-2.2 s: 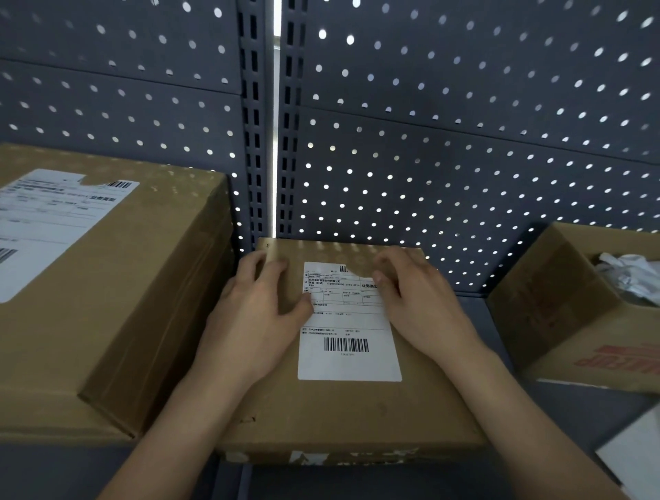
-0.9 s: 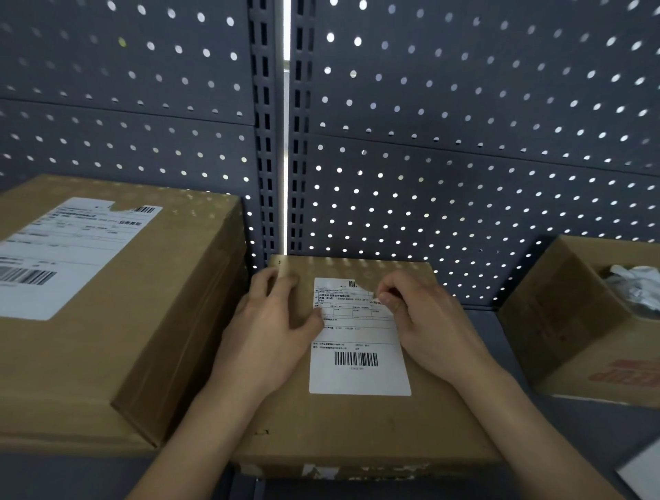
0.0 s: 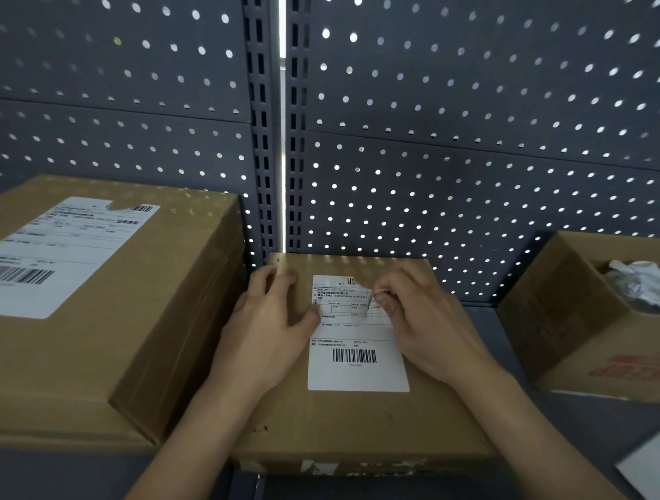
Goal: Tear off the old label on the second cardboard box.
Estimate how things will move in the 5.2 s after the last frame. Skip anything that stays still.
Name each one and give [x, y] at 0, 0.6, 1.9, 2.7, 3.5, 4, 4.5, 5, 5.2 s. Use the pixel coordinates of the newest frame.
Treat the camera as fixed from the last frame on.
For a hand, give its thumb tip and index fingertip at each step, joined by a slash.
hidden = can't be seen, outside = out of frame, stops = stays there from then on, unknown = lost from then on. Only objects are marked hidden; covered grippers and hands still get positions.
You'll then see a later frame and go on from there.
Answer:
white shipping label pieces: [379, 318] [378, 320] [400, 348] [415, 357] [417, 280] [418, 275] [408, 288] [398, 290] [399, 289]
right hand: [378, 293]/[377, 296] [377, 292]/[369, 287] [384, 318]/[400, 326] [422, 314]/[426, 325] [412, 288]/[397, 244] [392, 267]/[393, 285] [400, 289]/[388, 290] stops

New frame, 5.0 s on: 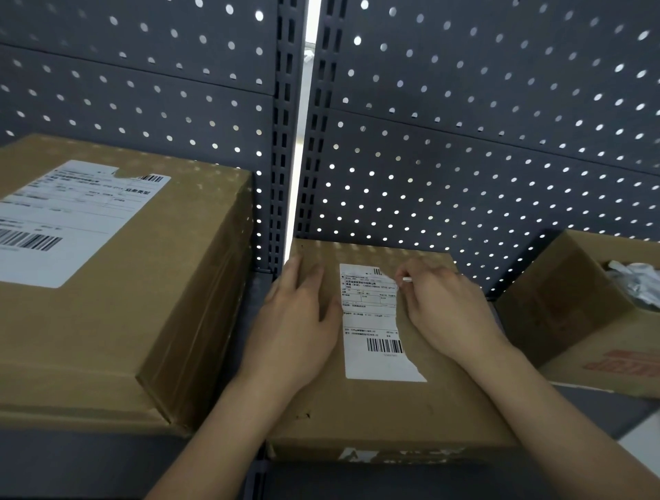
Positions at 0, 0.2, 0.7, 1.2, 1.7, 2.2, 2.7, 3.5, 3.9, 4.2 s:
white shipping label pieces: [407, 279] [408, 278] [407, 277] [399, 279] [407, 276] [420, 270] [406, 276] [407, 275] [420, 273] [402, 277]
right hand: [410, 281]/[400, 277] [411, 279]/[402, 276] [415, 287]/[406, 281] [416, 289]/[399, 277] [414, 280]/[405, 278] [424, 273]/[410, 276] [401, 268]/[403, 275] [403, 271]/[401, 275] [414, 271]/[404, 272] [405, 274]/[401, 270]

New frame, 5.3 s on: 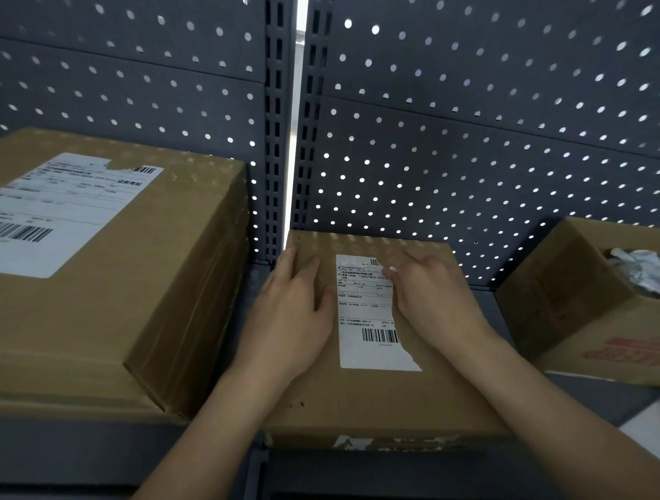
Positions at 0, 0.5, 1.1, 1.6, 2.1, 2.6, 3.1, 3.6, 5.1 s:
white shipping label pieces: [392, 269] [396, 266] [401, 264] [413, 256] [398, 263] [412, 255] [394, 262] [412, 262] [392, 293]
right hand: [397, 274]/[393, 273] [396, 267]/[398, 272] [399, 266]/[398, 275] [411, 259]/[403, 269] [390, 260]/[399, 282] [407, 256]/[405, 266] [403, 279]/[407, 285] [400, 263]/[401, 264] [397, 270]/[374, 259]

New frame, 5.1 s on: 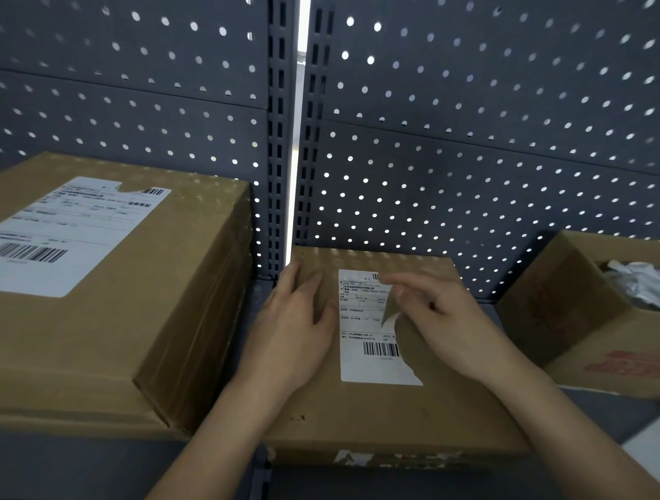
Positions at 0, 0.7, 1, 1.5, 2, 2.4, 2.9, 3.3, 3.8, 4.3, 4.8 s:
white shipping label pieces: [392, 307] [406, 340] [433, 370] [417, 340] [403, 365] [406, 372] [465, 307] [421, 275] [401, 281] stops
right hand: [396, 285]/[374, 275] [391, 325]/[400, 337] [416, 312]/[418, 327] [379, 361]/[370, 312] [408, 350]/[395, 360] [418, 351]/[397, 349] [427, 285]/[453, 307] [402, 271]/[390, 276] [403, 284]/[402, 295] [408, 284]/[394, 287] [409, 290]/[391, 286]

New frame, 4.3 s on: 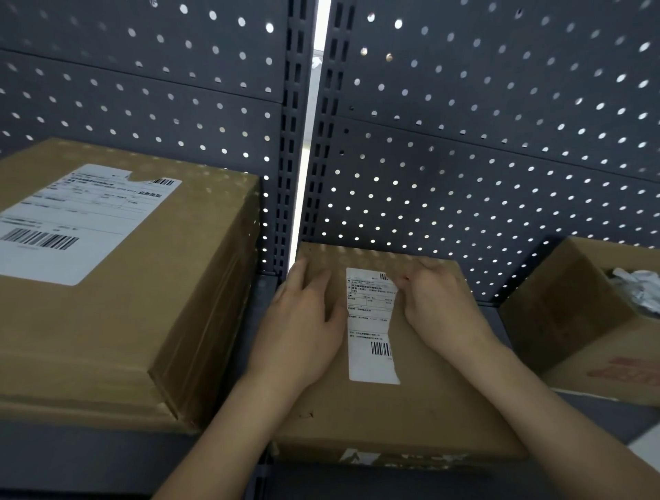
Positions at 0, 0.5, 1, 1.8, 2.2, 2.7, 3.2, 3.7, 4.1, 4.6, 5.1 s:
left hand: [345, 290]/[330, 257] [346, 292]/[331, 256] [343, 292]/[329, 256] [346, 292]/[329, 257] [343, 291]/[331, 256] [344, 291]/[331, 257] [342, 292]/[328, 257] [343, 292]/[329, 257] [340, 289]/[330, 256] [334, 288]/[326, 256] [331, 287]/[325, 255]
right hand: [414, 284]/[401, 287] [415, 290]/[397, 286] [418, 281]/[409, 286] [419, 292]/[400, 284] [422, 277]/[409, 284] [407, 279]/[412, 297] [414, 277]/[411, 290] [411, 284]/[394, 279] [403, 274]/[404, 294] [396, 276]/[397, 289] [384, 290]/[395, 274]

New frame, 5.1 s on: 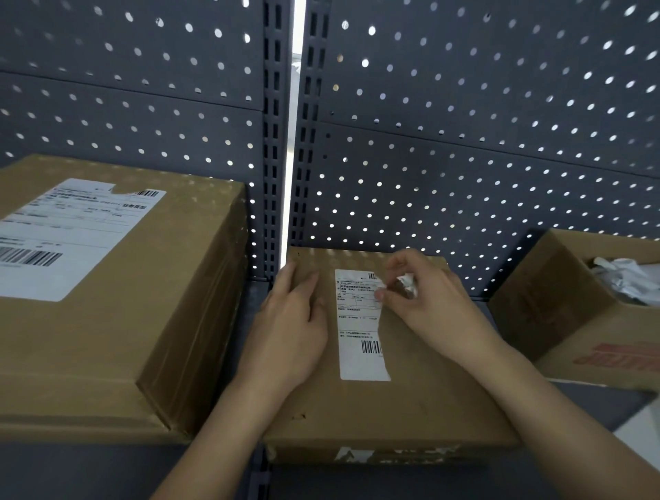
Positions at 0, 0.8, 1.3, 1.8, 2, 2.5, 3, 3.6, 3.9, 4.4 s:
white shipping label pieces: [406, 283] [403, 283] [384, 306] [386, 314] [390, 318] [393, 326] [406, 318] [411, 287] [404, 263] hidden
right hand: [373, 290]/[383, 274] [367, 287]/[367, 261] [359, 300]/[367, 315] [365, 304]/[368, 321] [371, 309]/[373, 322] [385, 304]/[383, 319] [394, 267]/[398, 286] [409, 263]/[409, 292] [392, 260]/[378, 267] [379, 266]/[376, 272]

